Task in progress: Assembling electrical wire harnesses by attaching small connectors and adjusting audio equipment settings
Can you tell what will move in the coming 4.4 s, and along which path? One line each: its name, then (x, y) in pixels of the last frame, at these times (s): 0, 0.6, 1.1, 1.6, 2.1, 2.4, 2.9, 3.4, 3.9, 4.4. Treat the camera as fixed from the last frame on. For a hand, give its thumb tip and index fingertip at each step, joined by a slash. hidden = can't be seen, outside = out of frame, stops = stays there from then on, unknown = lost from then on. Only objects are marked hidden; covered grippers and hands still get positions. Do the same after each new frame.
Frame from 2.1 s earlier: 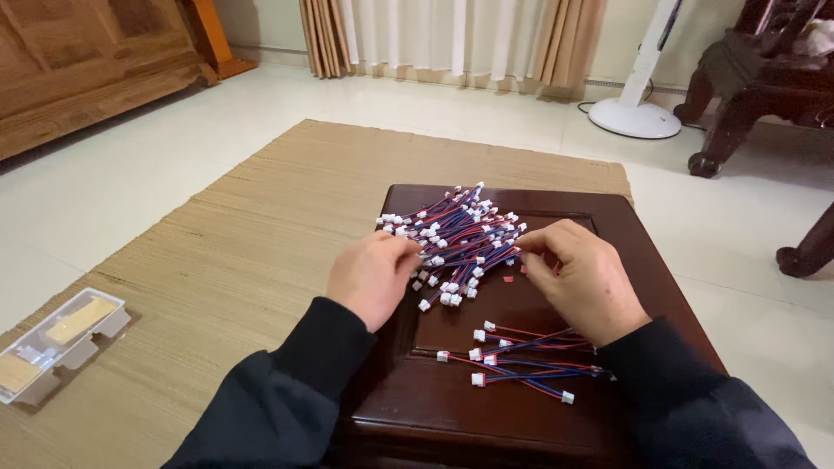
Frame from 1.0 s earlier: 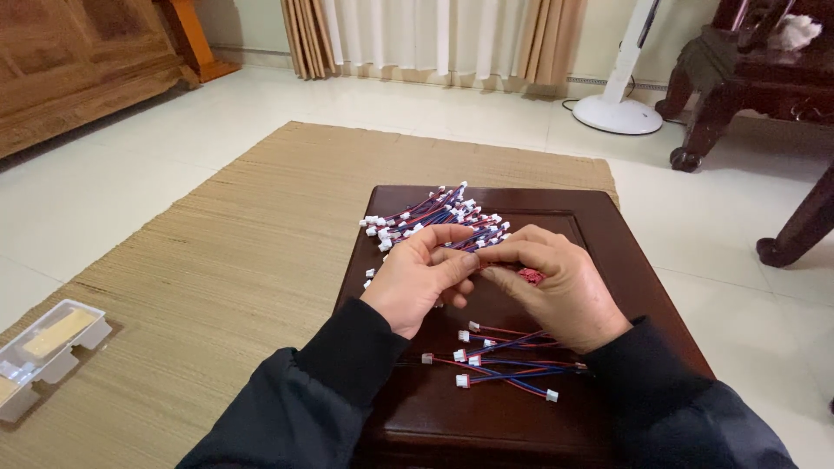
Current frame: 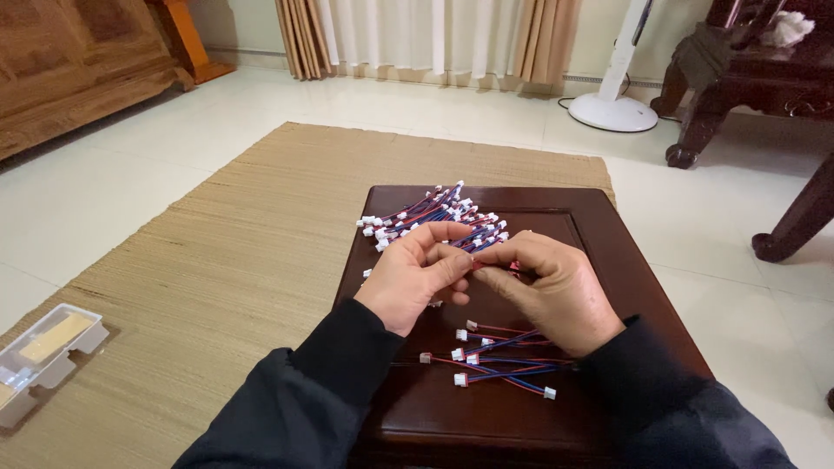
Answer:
red and blue wire with white connectors: (480, 266) (508, 269) (510, 273) (505, 276) (495, 299) (509, 339) stops
red and blue wire with white connectors: hidden hidden hidden hidden hidden (412, 265) (411, 267) (411, 265) (404, 253) (406, 227)
small red connector clip: (474, 263) (479, 267) (479, 277) (478, 287) (478, 297) (463, 343) stops
small red connector clip: hidden hidden hidden hidden hidden hidden hidden hidden (497, 245) (502, 227)
left hand: (470, 256)/(466, 232) (472, 259)/(468, 233) (475, 264)/(471, 234) (475, 278)/(475, 237) (458, 280)/(464, 245) (369, 281)/(376, 260) (370, 296)/(369, 285) (369, 291)/(370, 281) (359, 279)/(362, 272) (385, 230)/(396, 220)
right hand: (482, 278)/(476, 261) (483, 278)/(481, 259) (485, 280)/(473, 265) (490, 289)/(482, 278) (484, 290)/(479, 293) (504, 275)/(497, 272) (492, 278)/(495, 276) (491, 277)/(504, 280) (502, 260)/(501, 247) (508, 234)/(503, 223)

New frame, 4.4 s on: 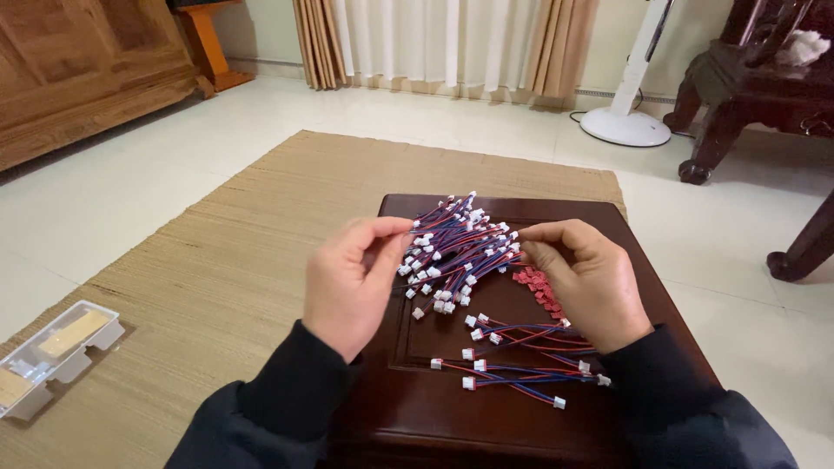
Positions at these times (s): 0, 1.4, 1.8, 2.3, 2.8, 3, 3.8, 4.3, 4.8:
red and blue wire with white connectors: (425, 236) (470, 295) (477, 278) (482, 282) (515, 283) (522, 285) (524, 283) (523, 373) (523, 373)
small red connector clip: (519, 238) hidden (493, 267) (491, 270) (490, 275) (491, 276) (481, 340) (475, 384) (475, 384)
left hand: (404, 239)/(415, 229) (489, 263)/(478, 249) (493, 269)/(482, 252) (480, 268)/(482, 256) (485, 270)/(479, 253) (483, 272)/(479, 252) (485, 278)/(484, 253) (454, 319)/(466, 309) (383, 310)/(374, 279)
right hand: (524, 246)/(520, 235) (499, 279)/(487, 248) (498, 283)/(495, 248) (494, 283)/(494, 271) (494, 285)/(489, 273) (496, 288)/(492, 273) (494, 291)/(488, 275) (542, 288)/(523, 274) (537, 284)/(536, 278)

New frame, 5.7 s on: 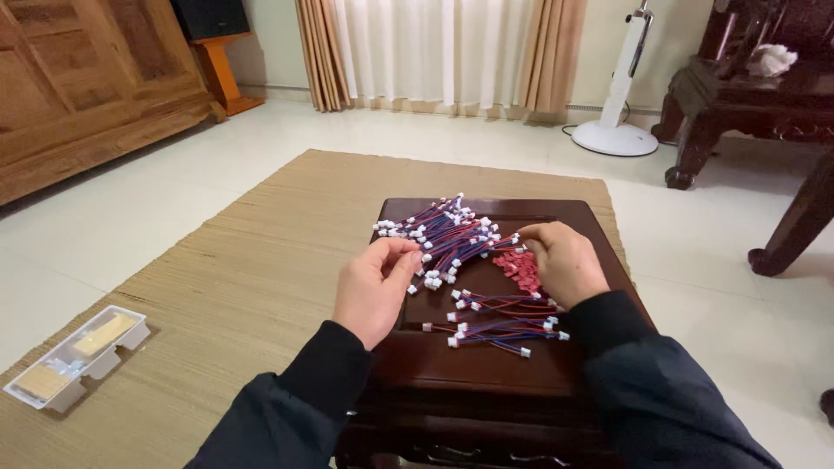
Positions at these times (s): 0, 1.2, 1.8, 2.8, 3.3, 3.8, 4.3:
red and blue wire with white connectors: (430, 248) (430, 240) (459, 255) outside hidden hidden hidden
small red connector clip: hidden (545, 231) (464, 240) hidden hidden hidden hidden
left hand: (415, 257)/(418, 252) (424, 230)/(431, 233) (462, 238)/(463, 222) outside unknown
right hand: (530, 246)/(520, 237) (538, 242)/(540, 225) (470, 253)/(462, 234) outside unknown

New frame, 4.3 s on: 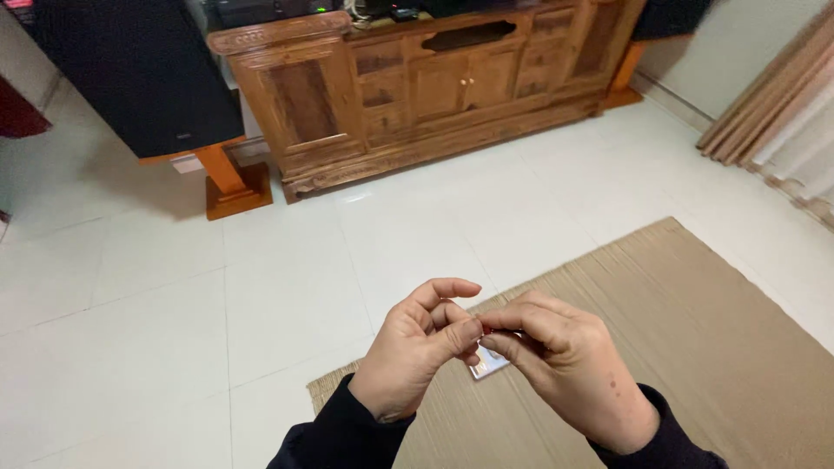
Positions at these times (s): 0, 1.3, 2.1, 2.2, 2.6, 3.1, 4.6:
red and blue wire with white connectors: (502, 331) (417, 30) (349, 26) (347, 22) (340, 2) (334, 3) (334, 12)
small red connector clip: (486, 330) hidden (327, 34) (325, 29) (317, 6) (311, 7) (310, 17)
left hand: (476, 322)/(477, 292) (394, 29)/(394, 22) (321, 29)/(317, 27) (317, 24)/(315, 24) (311, 2)/(312, 1) (305, 3)/(306, 2) (303, 12)/(306, 12)
right hand: (488, 341)/(482, 327) (403, 40)/(400, 37) outside outside outside outside outside

